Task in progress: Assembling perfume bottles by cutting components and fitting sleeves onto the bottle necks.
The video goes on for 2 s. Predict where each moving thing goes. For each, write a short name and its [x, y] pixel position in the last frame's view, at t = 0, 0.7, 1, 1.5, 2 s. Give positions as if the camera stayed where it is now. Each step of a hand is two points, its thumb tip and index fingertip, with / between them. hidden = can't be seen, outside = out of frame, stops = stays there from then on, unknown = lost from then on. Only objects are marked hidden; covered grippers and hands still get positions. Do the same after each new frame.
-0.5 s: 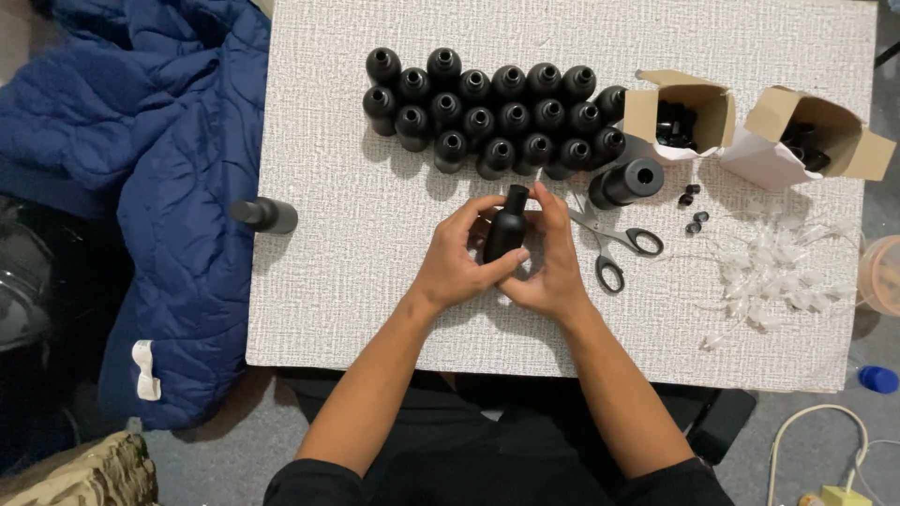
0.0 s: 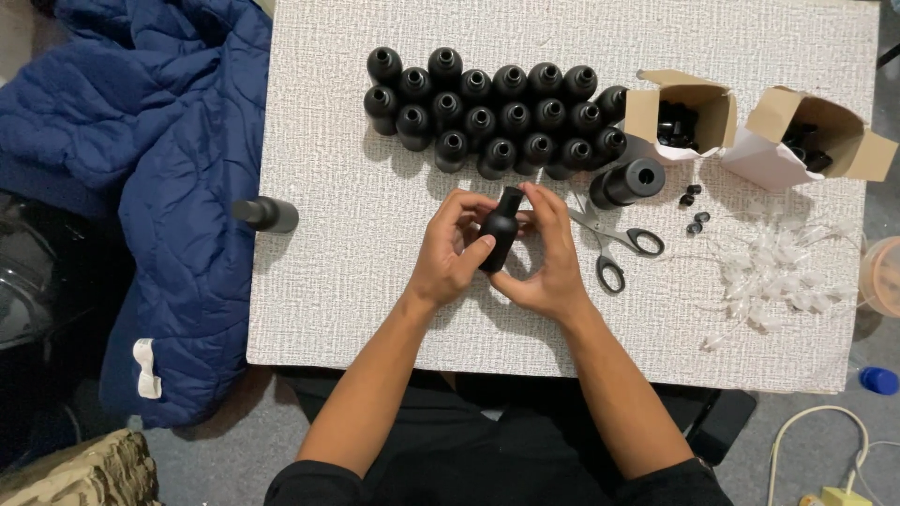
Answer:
black perfume bottle: [499, 231] [501, 230] [500, 229] [502, 235] [504, 250]
left hand: [495, 234]/[498, 203] [514, 244]/[496, 215] [516, 244]/[497, 213] [524, 252]/[502, 210] [489, 234]/[512, 218]
right hand: [483, 261]/[524, 185] [496, 260]/[528, 185] [495, 260]/[529, 185] [489, 266]/[525, 186] [477, 281]/[518, 201]

